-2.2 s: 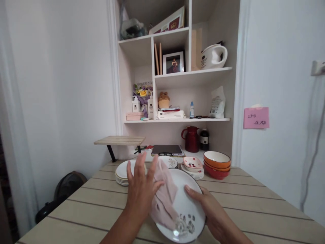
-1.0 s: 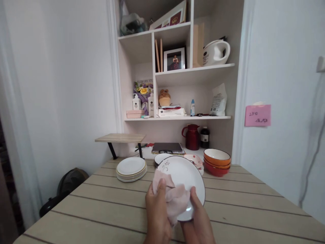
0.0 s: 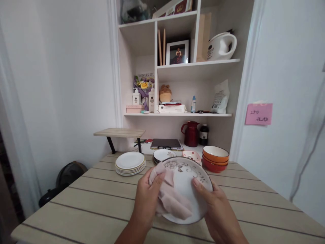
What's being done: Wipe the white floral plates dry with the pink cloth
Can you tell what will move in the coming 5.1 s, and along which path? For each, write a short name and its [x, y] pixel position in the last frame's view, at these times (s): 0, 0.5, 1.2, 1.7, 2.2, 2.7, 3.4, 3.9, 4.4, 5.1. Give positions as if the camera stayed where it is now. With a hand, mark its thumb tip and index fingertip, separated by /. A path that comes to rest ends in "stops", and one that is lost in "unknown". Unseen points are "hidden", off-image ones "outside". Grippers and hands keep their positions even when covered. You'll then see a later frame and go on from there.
white floral plate: [181, 190] [179, 184] [182, 202] [186, 187] [178, 191] [179, 204] [181, 187] [177, 198] [184, 198] [173, 187]
pink cloth: [169, 195] [173, 198] [170, 207] [174, 198] [168, 200] [167, 209] [174, 201] [162, 204] [165, 201] [166, 200]
left hand: [164, 173]/[164, 168] [166, 182]/[161, 178] [170, 194]/[175, 185] [166, 178]/[164, 169] [161, 181]/[159, 176] [169, 198]/[174, 189] [168, 185]/[165, 181] [162, 189]/[163, 181] [168, 188]/[171, 178] [165, 187]/[162, 183]
right hand: [194, 179]/[193, 169] [190, 186]/[184, 180] [187, 196]/[188, 202] [200, 180]/[191, 176] [188, 192]/[178, 187] [181, 199]/[181, 203] [191, 184]/[177, 181] [189, 200]/[183, 182] [191, 195]/[181, 183] [182, 188]/[170, 186]

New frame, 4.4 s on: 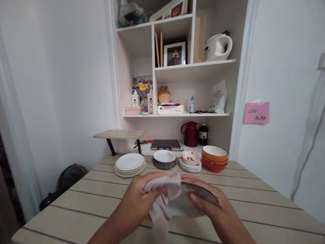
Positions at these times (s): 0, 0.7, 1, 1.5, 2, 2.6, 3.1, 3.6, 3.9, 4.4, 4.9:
white floral plate: [181, 198] [172, 187] [162, 198] [169, 208] [177, 173] [175, 198] [174, 204] [170, 206] [172, 207] [173, 205] [172, 209]
pink cloth: [162, 201] [165, 200] [148, 210] [152, 208] [168, 220] [170, 204] [170, 205] [185, 203] [176, 195] [183, 201] [165, 201]
left hand: [166, 188]/[169, 179] [164, 188]/[161, 184] [151, 193]/[151, 189] [154, 186]/[156, 176] [157, 203]/[156, 198] [168, 190]/[168, 175] [166, 209]/[165, 188] [183, 213]/[190, 206] [175, 204]/[179, 205] [179, 210]/[187, 203] [167, 211]/[170, 208]
right hand: [188, 195]/[179, 184] [181, 188]/[170, 186] [186, 190]/[184, 174] [176, 189]/[170, 191] [182, 177]/[182, 177] [179, 195]/[172, 196] [183, 201]/[175, 199] [186, 200]/[177, 197] [187, 200]/[176, 199] [185, 202]/[178, 199] [185, 203]/[174, 200]

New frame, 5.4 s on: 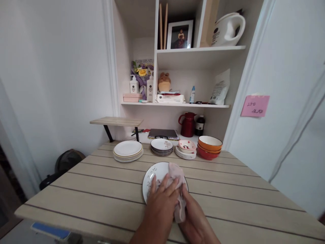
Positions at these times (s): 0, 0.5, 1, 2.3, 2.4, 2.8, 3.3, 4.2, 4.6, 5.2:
pink cloth: [176, 188] [157, 187] [175, 198] [179, 190] [178, 184] [160, 190] [178, 194] [168, 198] [179, 186] [163, 194]
left hand: [176, 198]/[184, 187] [152, 193]/[155, 180] [170, 205]/[178, 192] [174, 192]/[182, 182] [173, 188]/[179, 177] [157, 201]/[159, 189] [174, 201]/[182, 189] [162, 216]/[167, 200] [173, 196]/[180, 181] [159, 210]/[162, 192]

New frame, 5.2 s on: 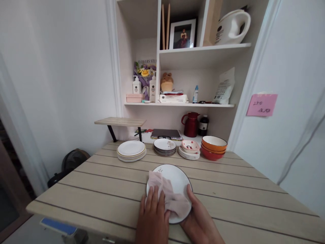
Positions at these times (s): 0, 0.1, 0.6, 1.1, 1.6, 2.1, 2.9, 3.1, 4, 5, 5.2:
pink cloth: [167, 194] [167, 194] [172, 195] [174, 203] [171, 200] [170, 188] [177, 196] [168, 200] [165, 181] [174, 199] [164, 190]
left hand: [163, 210]/[165, 192] [164, 212]/[166, 193] [152, 179]/[150, 172] [158, 185]/[168, 181] [161, 185]/[170, 183] [159, 184]/[167, 179] [160, 185]/[167, 178] [160, 185]/[166, 178] [160, 187]/[161, 177] [160, 186]/[164, 178] [160, 186]/[162, 177]
right hand: [186, 184]/[169, 184] [186, 184]/[169, 184] [187, 186]/[176, 184] [185, 185]/[173, 187] [187, 187]/[190, 167] [176, 187]/[168, 184] [180, 192]/[174, 192] [170, 200]/[163, 194] [169, 182]/[162, 178] [178, 197]/[172, 195] [166, 189]/[159, 184]

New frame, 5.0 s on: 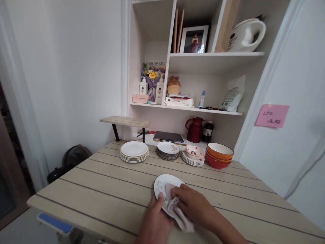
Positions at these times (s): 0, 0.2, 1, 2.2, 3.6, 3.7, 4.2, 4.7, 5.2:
pink cloth: [177, 206] [167, 195] [168, 188] [167, 191] [165, 196] [164, 191] [173, 211] [180, 195] [165, 188]
right hand: [182, 205]/[175, 202] [170, 194]/[162, 188] [173, 185]/[166, 181] [173, 193]/[163, 187] [170, 195]/[161, 189] [169, 188]/[162, 184] [179, 207]/[169, 204] [184, 194]/[176, 191] [167, 187]/[161, 184]

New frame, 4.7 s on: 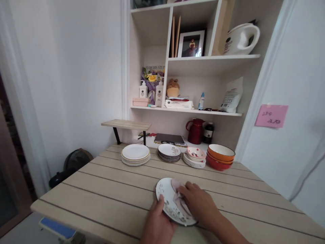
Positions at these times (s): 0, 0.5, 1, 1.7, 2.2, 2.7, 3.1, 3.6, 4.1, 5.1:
white floral plate: [177, 201] [173, 199] [178, 200] [174, 189] [174, 183] stops
pink cloth: [181, 198] [166, 190] [189, 196] [202, 183] [206, 182] [204, 187] [200, 198] [197, 200] [200, 189] [186, 241]
left hand: [164, 194]/[169, 186] [163, 193]/[167, 186] [165, 196]/[166, 185] [164, 181]/[163, 177] [165, 170]/[168, 169] [154, 163]/[154, 159] [180, 173]/[180, 170] [182, 188]/[182, 189] [173, 191]/[177, 184] [154, 235]/[159, 227]
right hand: [185, 197]/[178, 193] [168, 190]/[163, 186] [195, 194]/[188, 191] [203, 181]/[201, 179] [206, 175]/[202, 176] [202, 180]/[201, 182] [197, 185]/[191, 187] [205, 175]/[196, 182] [223, 177]/[215, 173] [188, 206]/[191, 206]

